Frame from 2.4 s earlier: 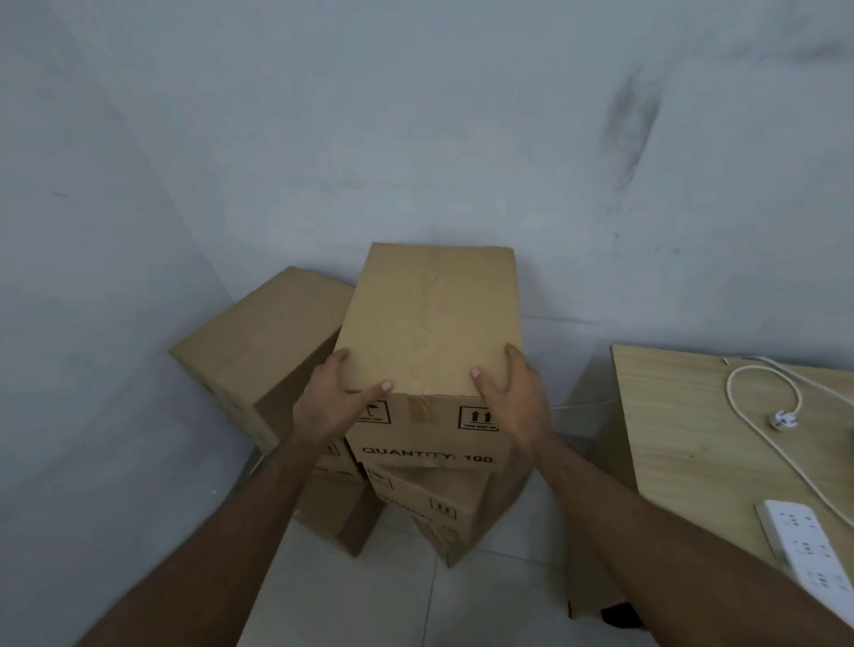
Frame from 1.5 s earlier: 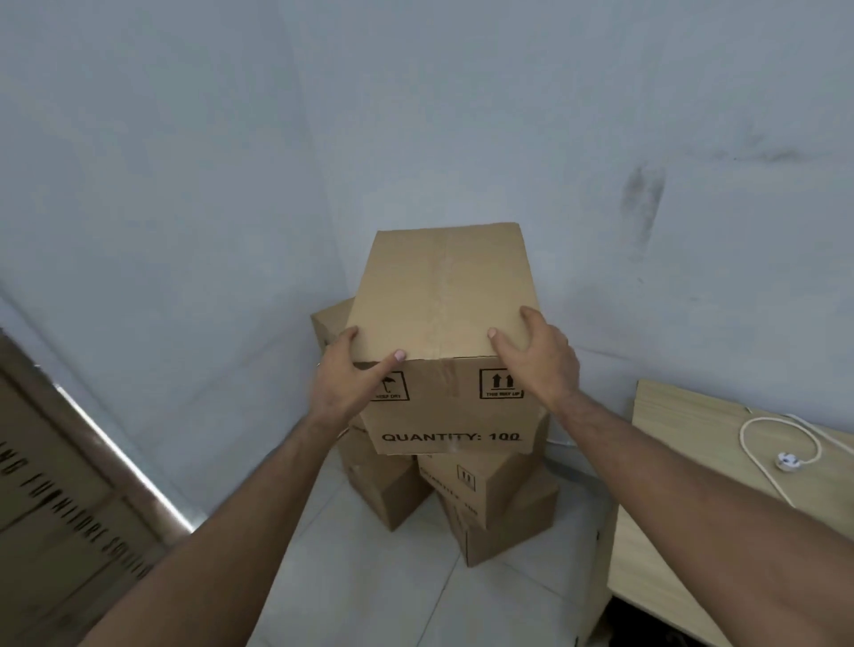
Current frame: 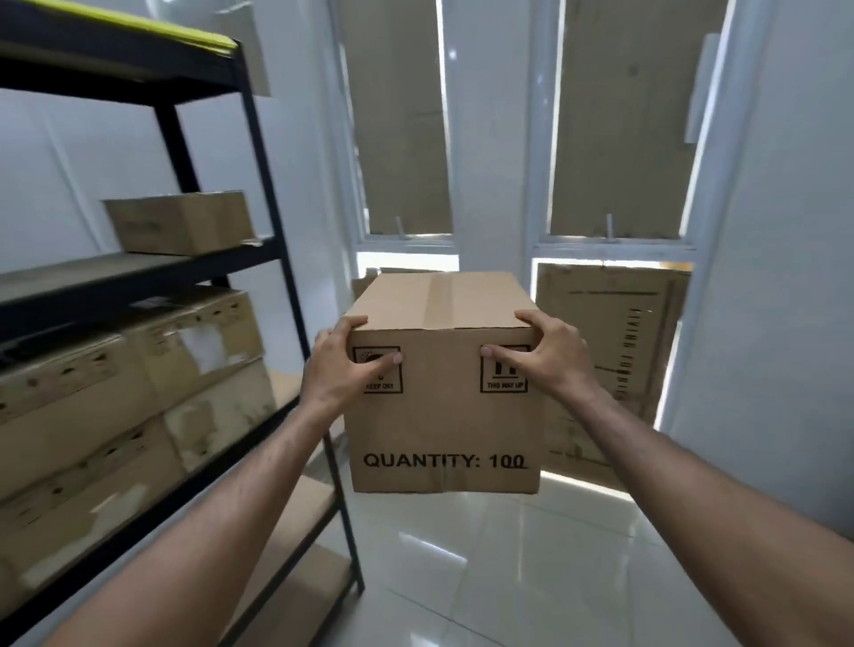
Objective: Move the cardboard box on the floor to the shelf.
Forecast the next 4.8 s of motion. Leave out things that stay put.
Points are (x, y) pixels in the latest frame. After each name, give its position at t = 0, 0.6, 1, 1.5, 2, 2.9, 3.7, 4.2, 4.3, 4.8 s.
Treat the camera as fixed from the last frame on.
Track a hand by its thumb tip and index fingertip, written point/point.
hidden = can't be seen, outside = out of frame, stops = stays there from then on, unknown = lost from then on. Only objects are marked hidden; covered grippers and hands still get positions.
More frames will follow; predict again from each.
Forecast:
cardboard box with THIS WAY UP arrows: (444, 380) (428, 368) (457, 304) (159, 219) outside outside outside outside outside outside
left hand: (403, 354)/(366, 318) (329, 305)/(245, 268) (261, 178)/(46, 86) unknown
right hand: (480, 348)/(514, 312) (429, 274)/(451, 235) (423, 151)/(433, 114) (182, 6)/outside outside outside outside outside outside outside

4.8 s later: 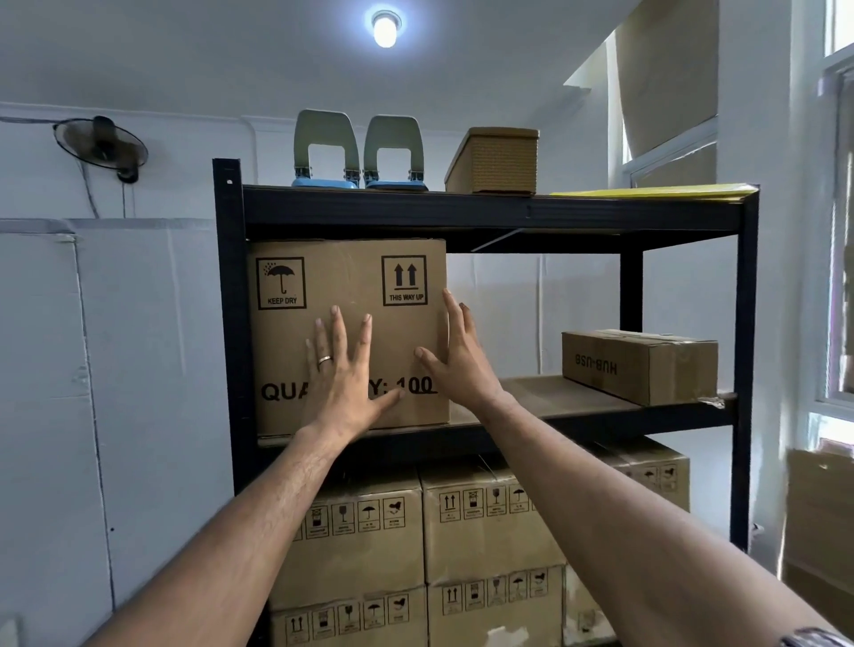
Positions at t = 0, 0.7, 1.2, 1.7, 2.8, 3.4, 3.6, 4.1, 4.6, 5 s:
cardboard box with THIS WAY UP arrows: (350, 336) (385, 343) stops
left hand: (404, 393)/(361, 315) (661, 482)/(618, 385) outside unknown
right hand: (418, 349)/(447, 289) (692, 458)/(728, 396) outside unknown

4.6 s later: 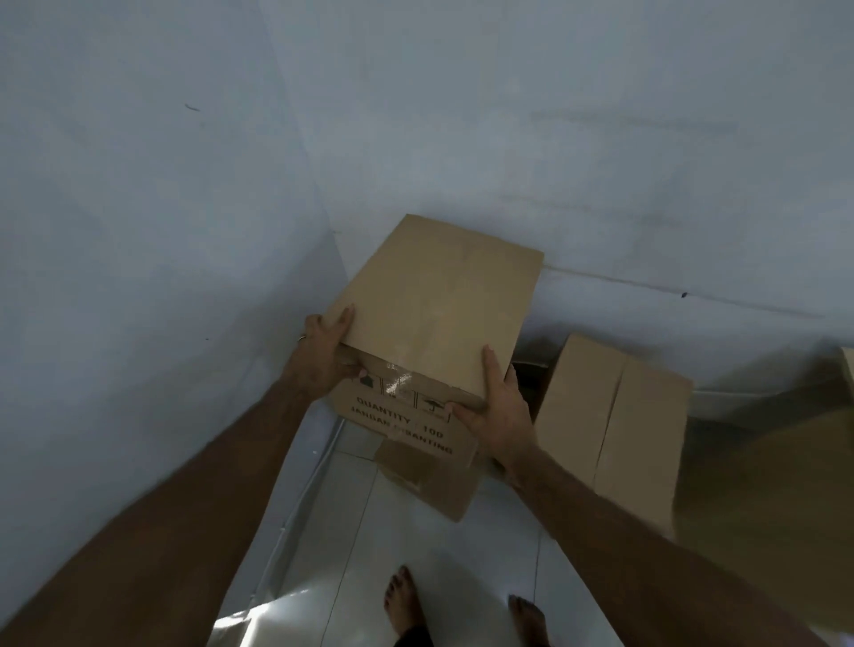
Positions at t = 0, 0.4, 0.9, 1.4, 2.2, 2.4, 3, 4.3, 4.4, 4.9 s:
cardboard box marked JANGAN DIBANTING: (430, 334) (412, 347) (374, 383) outside hidden hidden hidden hidden hidden hidden
left hand: (367, 374)/(343, 305) (381, 400)/(329, 337) (377, 511)/(265, 458) unknown
right hand: (447, 403)/(491, 344) (484, 401)/(506, 322) (527, 462)/(520, 346) outside unknown

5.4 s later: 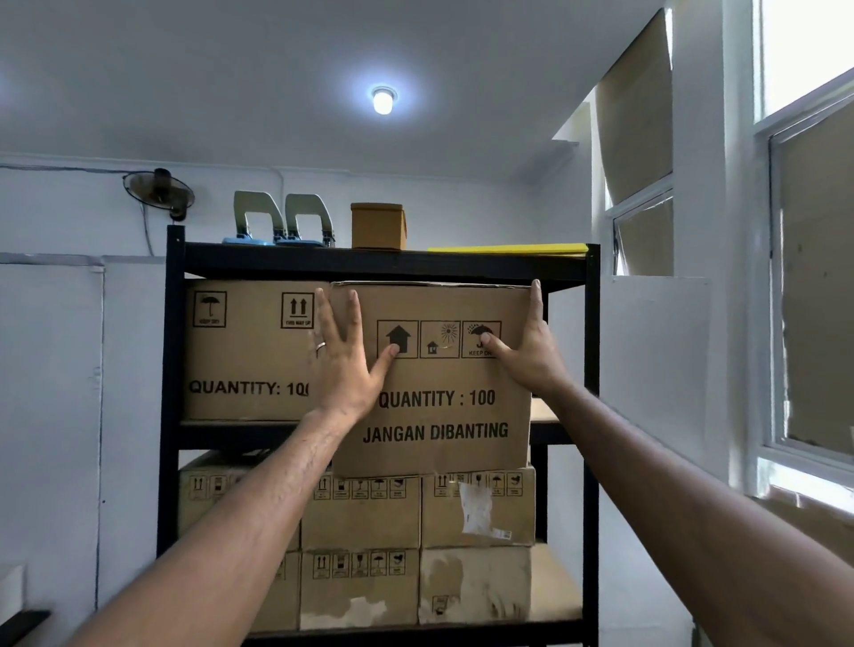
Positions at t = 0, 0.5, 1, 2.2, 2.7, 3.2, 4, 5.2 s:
cardboard box marked JANGAN DIBANTING: (430, 379) (429, 360) (396, 356) (416, 356) (416, 357) (431, 359) (461, 353) (469, 355)
left hand: (399, 346)/(349, 290) (400, 348)/(354, 290) (386, 341)/(343, 301) (491, 451)/(470, 355) (484, 457)/(472, 371) (529, 451)/(487, 373) (508, 397)/(492, 354) (506, 394)/(495, 353)
right hand: (480, 335)/(538, 279) (483, 328)/(507, 320) (458, 328)/(476, 320) (479, 330)/(492, 330) (492, 355)/(500, 335) (529, 380)/(527, 370) (506, 382)/(506, 365) (521, 381)/(512, 365)

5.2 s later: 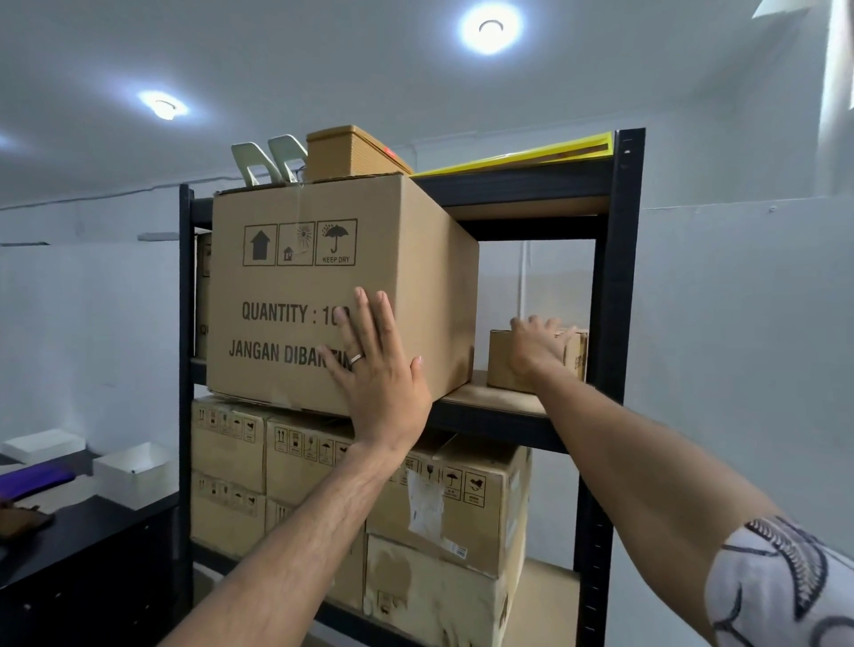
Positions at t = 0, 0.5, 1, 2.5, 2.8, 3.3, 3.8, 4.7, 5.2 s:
cardboard box marked JANGAN DIBANTING: (334, 296) (341, 294) (330, 299) (350, 301) (354, 302) (365, 305) (359, 303) (350, 299) (347, 299)
small HUB-USB cardboard box: (536, 360) (524, 360) (542, 360) (542, 360) (542, 360) (542, 360) (542, 360) (542, 360) (518, 357)
left hand: (419, 358)/(371, 296) (430, 370)/(395, 298) (368, 342)/(358, 303) (337, 348)/(314, 298) (312, 286)/(295, 262) (312, 250)/(293, 226) (317, 252)/(292, 233) (330, 265)/(299, 237) (440, 347)/(421, 284)
right hand: (523, 352)/(520, 330) (514, 346)/(514, 336) (429, 290)/(459, 265) (385, 336)/(437, 297) (392, 329)/(442, 299) (412, 323)/(457, 305) (409, 319)/(449, 304) (424, 316)/(453, 310) (455, 349)/(508, 325)

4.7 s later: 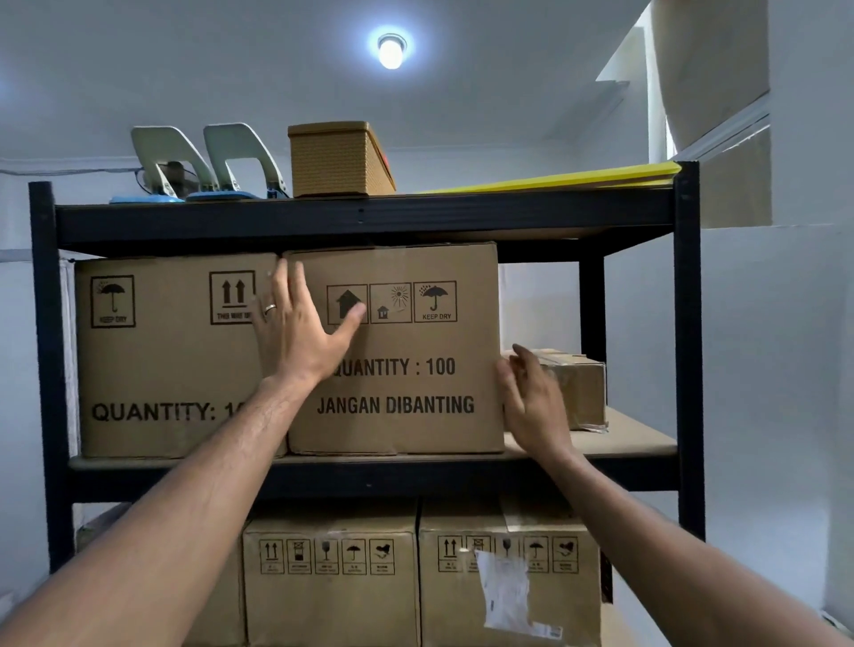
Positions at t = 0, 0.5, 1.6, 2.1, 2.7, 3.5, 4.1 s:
small HUB-USB cardboard box: (571, 390) (553, 390) (553, 403) (560, 407) (568, 421) hidden hidden
left hand: (360, 306)/(296, 268) (514, 396)/(479, 323) (486, 377)/(477, 326) (501, 395)/(485, 337) (798, 641)/(742, 519) unknown
right hand: (499, 363)/(510, 349) (502, 392)/(542, 358) (523, 376)/(542, 374) (545, 391)/(564, 363) (824, 611)/outside unknown

